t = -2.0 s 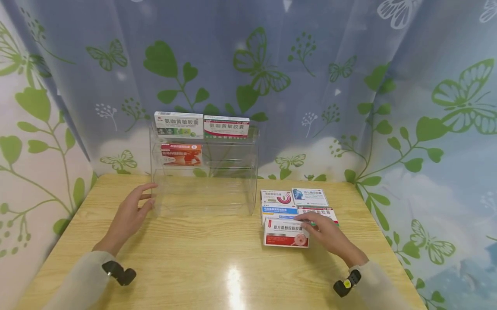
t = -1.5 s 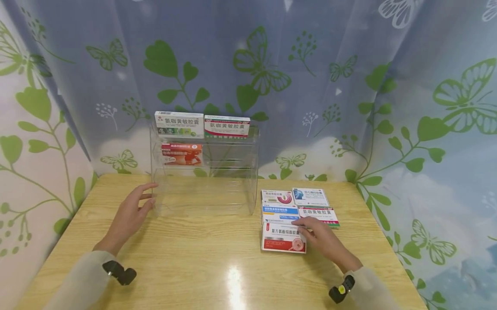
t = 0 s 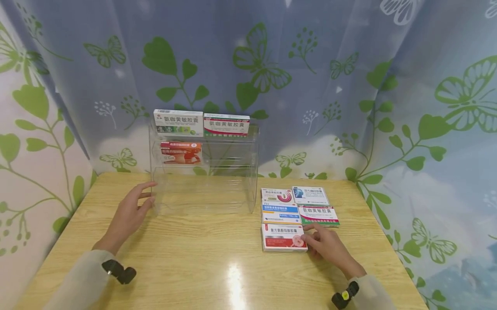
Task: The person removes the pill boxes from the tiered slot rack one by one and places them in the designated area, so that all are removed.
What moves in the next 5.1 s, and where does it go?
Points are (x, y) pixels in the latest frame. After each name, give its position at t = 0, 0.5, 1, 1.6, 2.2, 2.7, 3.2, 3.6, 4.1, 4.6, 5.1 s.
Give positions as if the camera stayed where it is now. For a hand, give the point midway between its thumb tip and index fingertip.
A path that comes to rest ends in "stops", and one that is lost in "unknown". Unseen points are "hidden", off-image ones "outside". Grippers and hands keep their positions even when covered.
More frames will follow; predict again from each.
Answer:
red pill box: (181, 153) (181, 153) (181, 153) (181, 153) (181, 153) (181, 153) (178, 152) (184, 147) (224, 141) (276, 160) (312, 196)
right hand: (299, 230) (303, 219) (289, 193) (259, 169) (231, 156) (204, 148) (196, 149) (202, 141) (242, 135) (291, 152) (322, 183)

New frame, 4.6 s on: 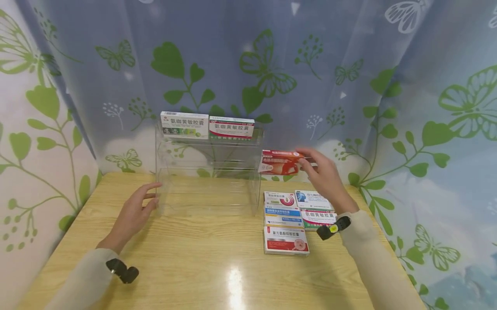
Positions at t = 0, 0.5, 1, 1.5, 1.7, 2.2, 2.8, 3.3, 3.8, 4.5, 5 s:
red pill box: (280, 163) (316, 200) (327, 227) (327, 240) stops
right hand: (294, 155) (325, 186) (333, 209) (330, 222) (330, 223) (329, 231) (334, 220) (321, 193) (299, 159) (266, 131) (249, 124)

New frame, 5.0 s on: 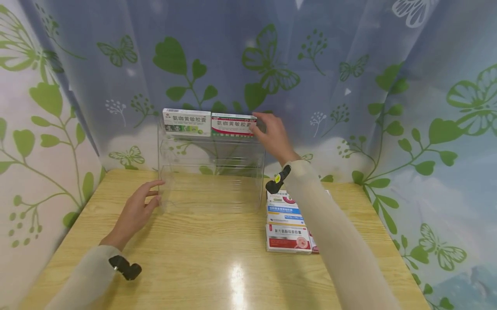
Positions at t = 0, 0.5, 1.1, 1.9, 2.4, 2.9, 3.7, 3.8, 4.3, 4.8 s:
white pill box with magenta and green bands: (234, 126) (234, 128) (243, 118) (289, 173) (299, 228) (299, 267) (296, 268) (296, 268) (289, 268) (289, 268)
right hand: (251, 121) (249, 125) (263, 113) (306, 165) (314, 213) (312, 245) (310, 253) (310, 254) (310, 253) (314, 224)

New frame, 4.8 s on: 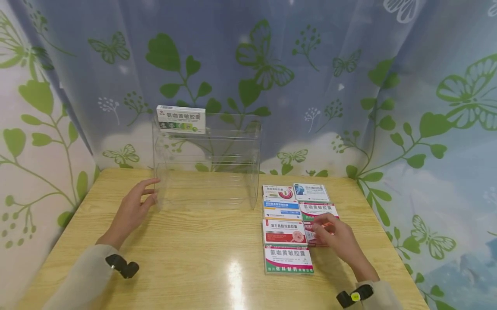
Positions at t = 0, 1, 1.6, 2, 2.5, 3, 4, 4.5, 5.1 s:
white pill box with green pictures: (182, 120) (182, 120) (182, 120) (182, 120) (181, 119) (182, 121) (227, 127) (266, 155) (311, 206)
right hand: (309, 219) (260, 150) (228, 128) (213, 115) (202, 115) (202, 118) (251, 124) (286, 151) (327, 195)

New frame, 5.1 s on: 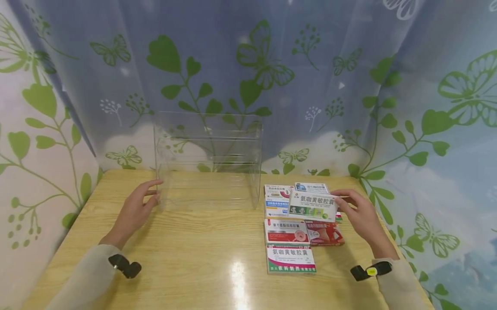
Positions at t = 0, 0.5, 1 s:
white pill box with green pictures: (313, 205) (339, 246) (338, 259)
right hand: (329, 194) (351, 228) (346, 238)

